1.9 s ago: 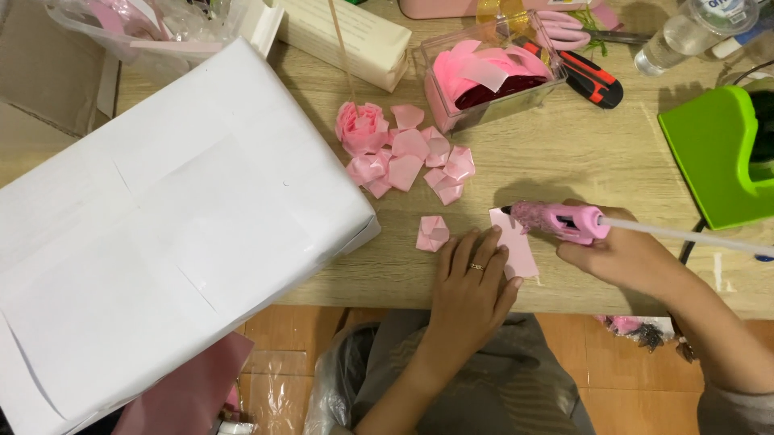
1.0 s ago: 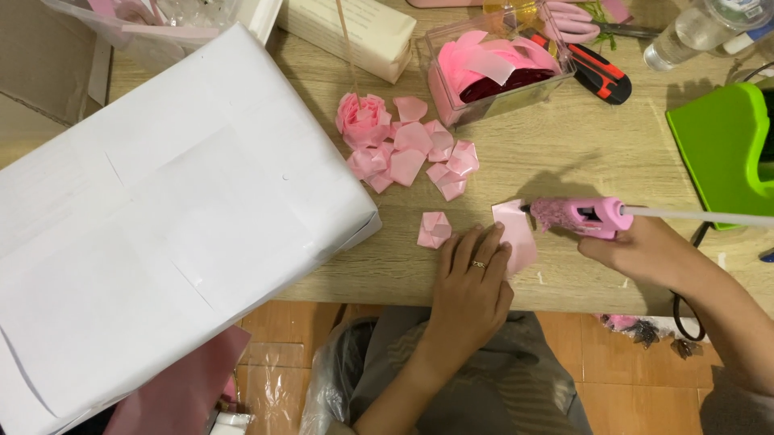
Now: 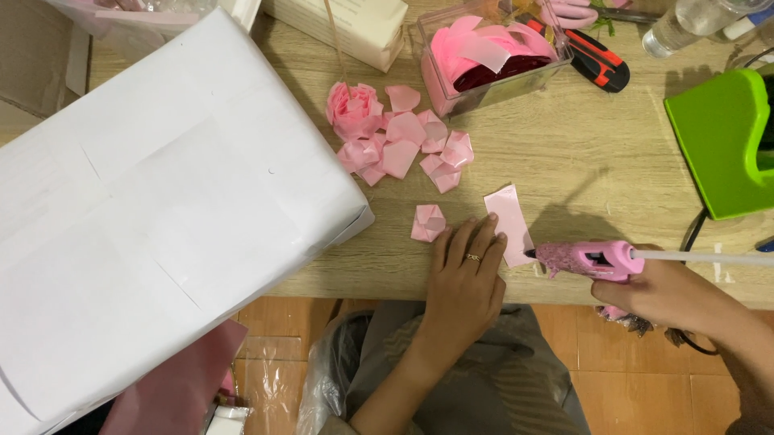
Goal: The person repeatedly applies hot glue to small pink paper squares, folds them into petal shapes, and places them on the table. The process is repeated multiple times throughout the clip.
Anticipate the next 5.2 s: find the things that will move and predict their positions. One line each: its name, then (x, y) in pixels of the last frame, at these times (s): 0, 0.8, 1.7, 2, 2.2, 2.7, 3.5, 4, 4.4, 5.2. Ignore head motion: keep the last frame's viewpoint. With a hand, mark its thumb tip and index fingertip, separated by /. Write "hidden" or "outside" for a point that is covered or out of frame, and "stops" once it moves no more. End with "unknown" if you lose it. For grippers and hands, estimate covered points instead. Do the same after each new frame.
pink hot glue gun: (596, 260) (642, 171) (619, 169) stops
pink paper strip for a petal: (509, 225) (519, 230) (513, 232) (522, 255) (516, 274) (519, 283) (519, 319) (520, 326) (530, 325) (518, 278)
left hand: (495, 267)/(504, 239) (493, 268)/(509, 246) (496, 272)/(518, 251) (493, 279)/(478, 251) (509, 278)/(493, 264) (500, 279)/(513, 275) (507, 287)/(505, 299) (515, 291)/(511, 305) (519, 296)/(512, 304) (515, 284)/(510, 298)
right hand: (603, 291)/(572, 256) (633, 198)/(632, 212) (518, 226)/(518, 195) (526, 253)/(525, 229) (518, 271)/(516, 248) (528, 280)/(519, 276) (580, 267)/(514, 281) (515, 296)/(509, 273) (544, 311)/(520, 270) (518, 289)/(523, 271)

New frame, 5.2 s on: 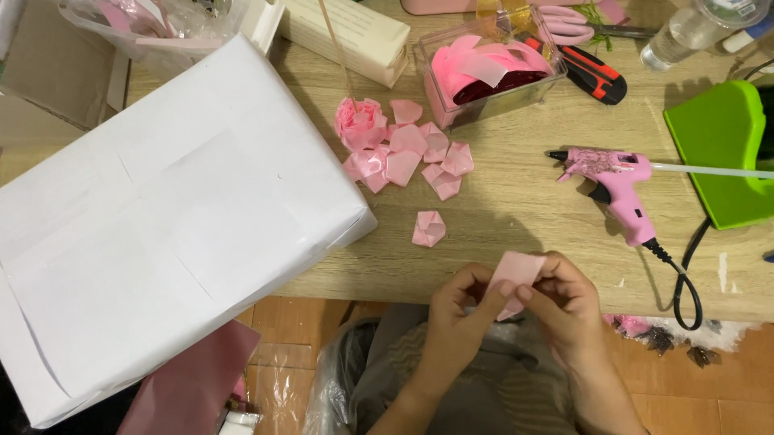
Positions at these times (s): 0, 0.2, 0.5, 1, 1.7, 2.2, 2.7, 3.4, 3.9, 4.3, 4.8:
pink hot glue gun: (616, 175) (616, 175) (616, 175) (616, 175) (616, 175) (616, 175) (616, 175) (643, 228) (551, 275) (547, 274) (652, 201)
pink paper strip for a petal: (514, 279) (510, 285) (502, 283) (513, 302) (501, 299) (489, 275) (475, 275) (463, 235) (461, 240) (462, 240) (430, 254)
left hand: (509, 283)/(504, 297) (502, 280)/(506, 288) (512, 289)/(507, 291) (509, 284)/(511, 299) (495, 283)/(486, 301) (479, 282)/(488, 254) (483, 272)/(477, 282) (470, 236)/(466, 245) (470, 240)/(462, 252) (470, 241)/(466, 248) (436, 253)/(431, 250)
right hand: (517, 291)/(521, 273) (524, 276)/(530, 281) (520, 277)/(515, 279) (522, 284)/(516, 282) (505, 283)/(504, 287) (511, 282)/(509, 276) (600, 240)/(589, 219) (614, 269)/(611, 284) (543, 273)/(545, 267) (535, 267)/(545, 270) (654, 235)/(649, 242)

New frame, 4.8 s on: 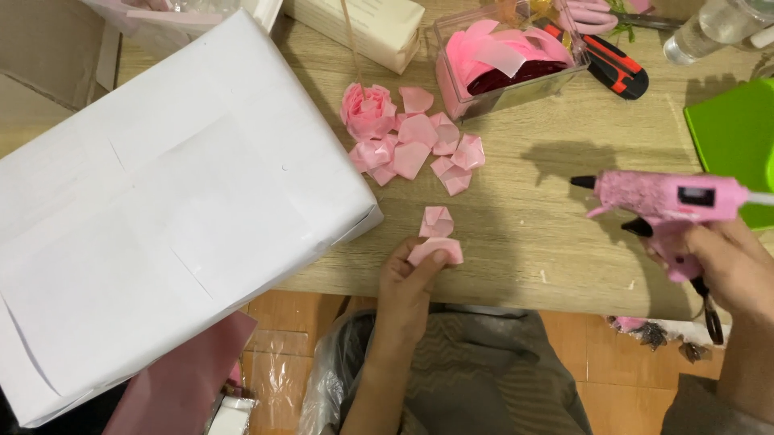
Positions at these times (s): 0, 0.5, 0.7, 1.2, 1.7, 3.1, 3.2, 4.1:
pink hot glue gun: (671, 205) (615, 129) (609, 129) (609, 129) (609, 129) (614, 128) (616, 129) (555, 336)
pink paper strip for a petal: (437, 251) (382, 270) (385, 267) (402, 268) (458, 290) (423, 267) (419, 266) (415, 269)
folded pink petal: (437, 221) (437, 221) (437, 221) (475, 238) (502, 296) (462, 277) (459, 277) (455, 274)
left hand: (443, 251)/(438, 248) (386, 271)/(378, 276) (390, 266)/(392, 269) (411, 265)/(398, 277) (471, 290)/(460, 297) (468, 283)/(469, 277) stops
right hand: (667, 239)/(662, 246) (612, 133)/(647, 152) (582, 165)/(574, 155) (484, 228)/(480, 222) (505, 301)/(529, 271) (626, 161)/(648, 154) (618, 159)/(632, 145) (544, 306)/(547, 306)

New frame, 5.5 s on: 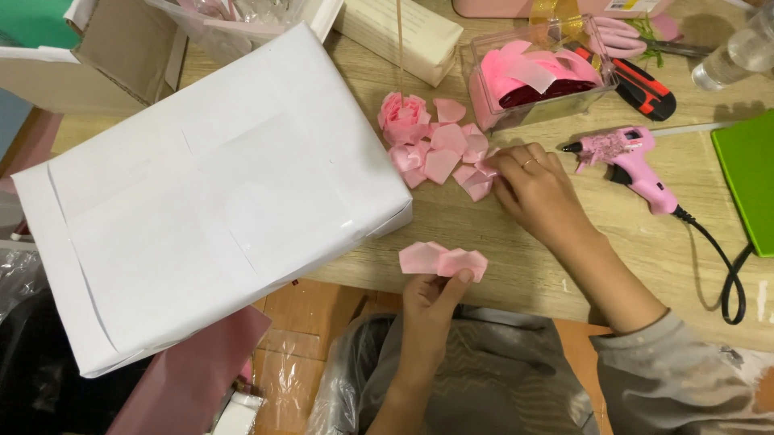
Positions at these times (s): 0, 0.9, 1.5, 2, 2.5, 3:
pink hot glue gun: (625, 152) (625, 152) (625, 152) (625, 152) (658, 176) (574, 329)
pink paper strip for a petal: (422, 257) (443, 254) (457, 241) (435, 238) (412, 244) (408, 248)
folded pink petal: (462, 263) (479, 260) (487, 264) (470, 256) (449, 254) (445, 256)
folded pink petal: (490, 163) (512, 269) (511, 277) (502, 275) (485, 265) (484, 266)
left hand: (467, 269)/(472, 266) (488, 276)/(488, 276) (494, 279)/(494, 274) (497, 279)/(495, 270) (482, 269)/(477, 279) (480, 272)/(477, 285)
right hand: (497, 179)/(487, 164) (505, 270)/(507, 265) (498, 274)/(504, 271) (601, 181)/(602, 160) (624, 222)/(624, 188) (563, 320)/(562, 322)

